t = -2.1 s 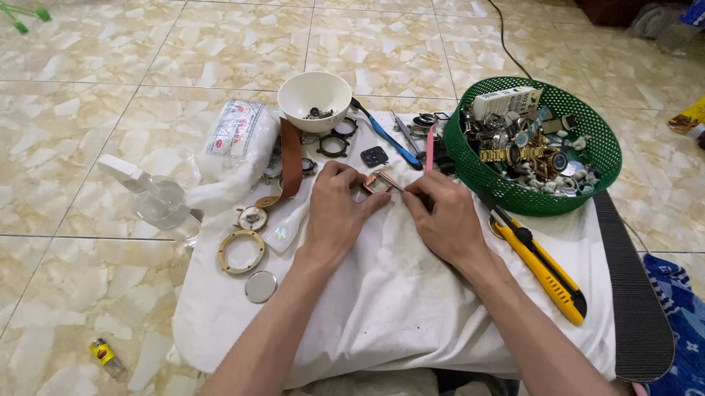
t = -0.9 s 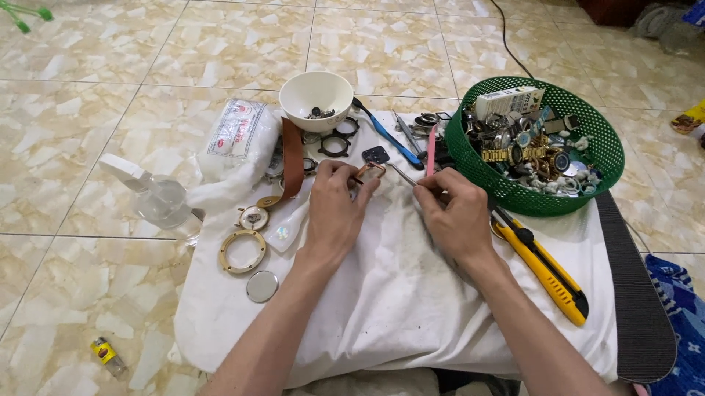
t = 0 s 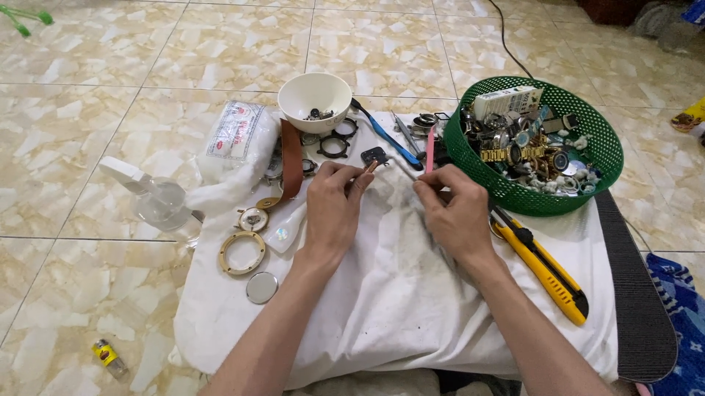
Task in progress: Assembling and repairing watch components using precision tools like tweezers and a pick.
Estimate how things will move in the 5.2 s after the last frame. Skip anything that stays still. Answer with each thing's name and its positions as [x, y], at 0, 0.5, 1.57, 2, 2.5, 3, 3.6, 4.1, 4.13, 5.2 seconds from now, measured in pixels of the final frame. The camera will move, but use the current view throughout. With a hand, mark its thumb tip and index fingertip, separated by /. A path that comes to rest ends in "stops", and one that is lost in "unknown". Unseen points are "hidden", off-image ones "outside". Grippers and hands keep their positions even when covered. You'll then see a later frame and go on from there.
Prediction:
rose-gold rectangular watch case: [369, 169] [365, 179] [371, 182] [372, 183] [373, 183] [378, 185] [378, 184] [374, 183] stops
black square watch movement: [373, 156] [373, 156] [387, 173] stops
left hand: [371, 171]/[365, 179] [377, 175]/[355, 143] [387, 191]/[367, 148] [388, 192]/[369, 150] [389, 191]/[369, 153] [393, 190]/[388, 169] [395, 189]/[386, 170] [390, 189]/[372, 176] [391, 189]/[372, 176] [391, 186]/[376, 170]

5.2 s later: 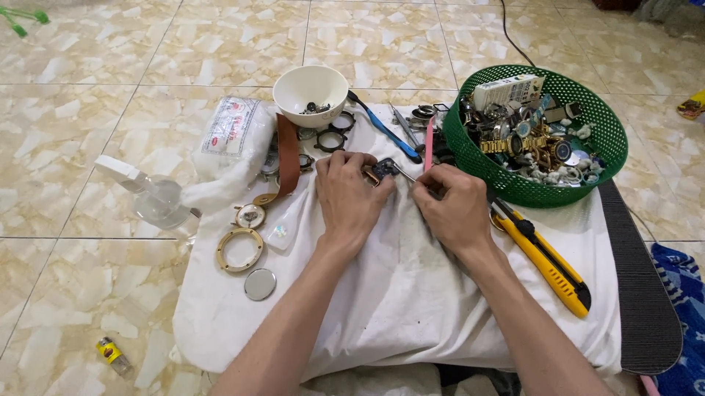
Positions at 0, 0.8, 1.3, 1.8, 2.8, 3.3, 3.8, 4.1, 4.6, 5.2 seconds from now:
left hand: [390, 181]/[374, 165] [389, 180]/[378, 163] [388, 181]/[376, 163] [387, 180]/[376, 161] [392, 177]/[392, 164] stops

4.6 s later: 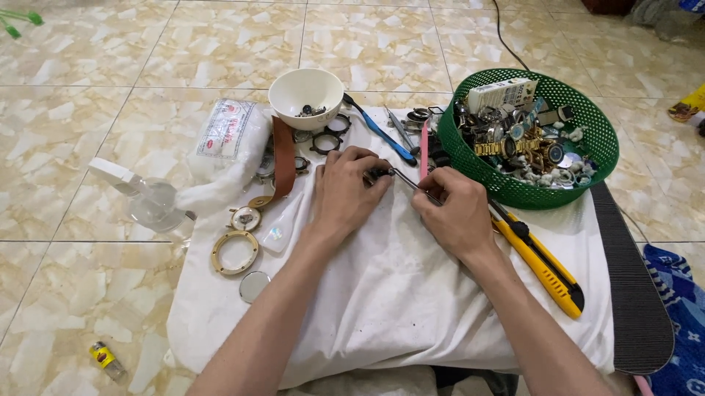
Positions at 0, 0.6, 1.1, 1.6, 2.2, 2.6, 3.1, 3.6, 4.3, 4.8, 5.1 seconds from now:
rose-gold rectangular watch case: [372, 177] [372, 176] [368, 179] [370, 180] [365, 176] [365, 175] [360, 174] [360, 174] [364, 174] [358, 192] [358, 192]
silver metal tweezers: [410, 181] [408, 183] [406, 182] [404, 183] [403, 180] [446, 146] [444, 153] [450, 149] [444, 147] stops
left hand: [387, 179]/[389, 172] [388, 181]/[388, 170] [385, 184]/[377, 165] [385, 184]/[379, 167] [380, 174]/[386, 166] [384, 175]/[380, 171] [375, 161]/[376, 162] [375, 165]/[377, 164] [386, 168]/[379, 165] [415, 157]/[406, 165] [415, 153]/[402, 155]
right hand: [419, 195]/[421, 194] [418, 195]/[419, 193] [414, 192]/[413, 190] [412, 188]/[409, 189] [415, 194]/[410, 189] [453, 163]/[452, 158] [449, 167]/[449, 163] [454, 162]/[451, 159] stops

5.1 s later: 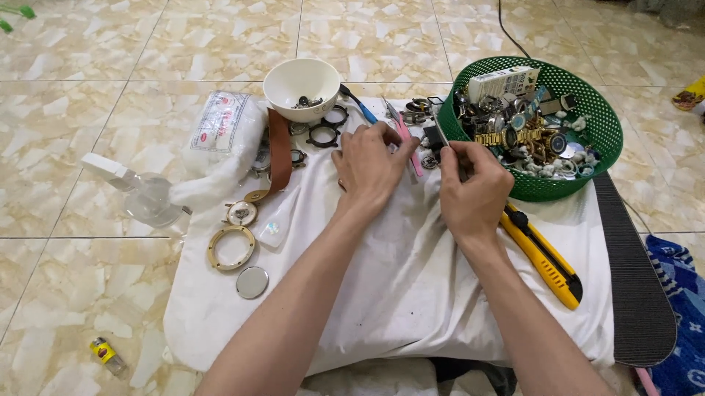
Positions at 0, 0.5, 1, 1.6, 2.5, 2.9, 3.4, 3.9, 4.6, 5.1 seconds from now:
silver metal tweezers: [443, 135] [434, 140] [427, 143] [421, 159] [414, 162] [414, 161] [412, 162] [413, 163] [418, 152] [443, 135]
tiny metal watch part: hidden [402, 122] [377, 123] [395, 145] [399, 156] [398, 158] [399, 162] [399, 160] [404, 159] [397, 149]
left hand: [412, 144]/[399, 147] [409, 134]/[402, 119] [379, 136]/[373, 121] [393, 156]/[389, 137] [391, 155]/[397, 152] [399, 162]/[401, 143] [398, 168]/[400, 154] [397, 171]/[399, 154] [401, 166]/[400, 156] [395, 156]/[393, 145]
right hand: [448, 148]/[446, 145] [441, 151]/[440, 147] [435, 155]/[434, 150] [410, 168]/[405, 160] [405, 164]/[404, 152] [404, 169]/[406, 158] [405, 174]/[405, 161] [402, 172]/[403, 163] [410, 166]/[410, 160] [429, 150]/[425, 148]

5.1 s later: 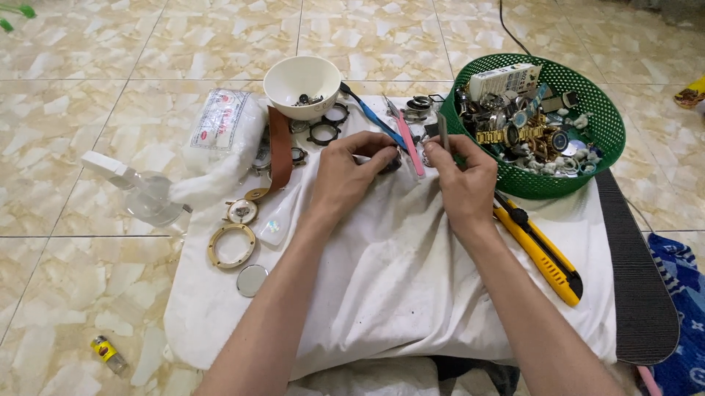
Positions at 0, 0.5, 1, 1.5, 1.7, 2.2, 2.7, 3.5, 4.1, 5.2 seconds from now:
silver metal tweezers: [444, 133] [450, 131] [449, 135] [444, 134] [445, 134] [444, 134] [443, 135] [442, 135] [442, 135] [464, 133]
pink tweezers: [410, 143] [410, 143] [413, 147] [413, 146] [411, 139] [411, 147] [410, 146] [409, 145] [405, 122] [405, 122]
tiny metal watch part: [398, 147] [404, 127] hidden hidden hidden hidden hidden hidden hidden hidden
left hand: [395, 154]/[393, 143] [401, 135]/[402, 124] [399, 141]/[410, 131] [409, 147]/[412, 135] [417, 144]/[408, 143] [400, 136]/[399, 134] [404, 145]/[398, 136] [402, 151]/[400, 132] [409, 142]/[409, 133] [419, 162]/[428, 149]
right hand: [430, 148]/[426, 146] [435, 148]/[430, 146] [433, 152]/[428, 149] [432, 155]/[429, 161] [434, 153]/[428, 159] [434, 154]/[430, 157] [434, 155]/[430, 157] [434, 155]/[430, 158] [432, 156]/[430, 157] [450, 152]/[443, 157]

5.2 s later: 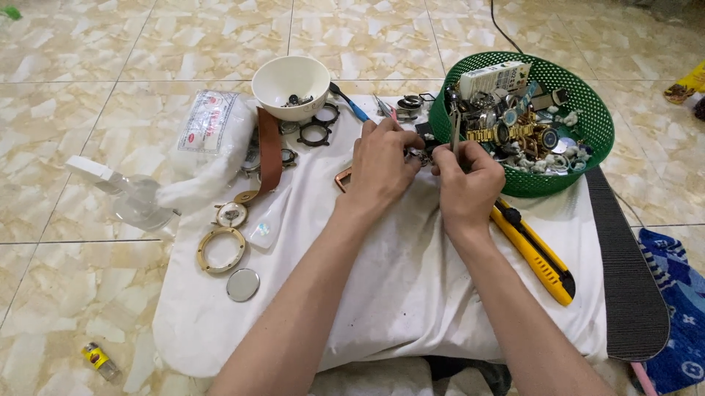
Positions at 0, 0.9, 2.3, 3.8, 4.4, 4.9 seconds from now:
left hand: [413, 162]/[421, 149] [416, 153]/[412, 140] [412, 143]/[414, 135] [403, 138]/[401, 130] [397, 142]/[397, 136] [396, 145]/[396, 137]

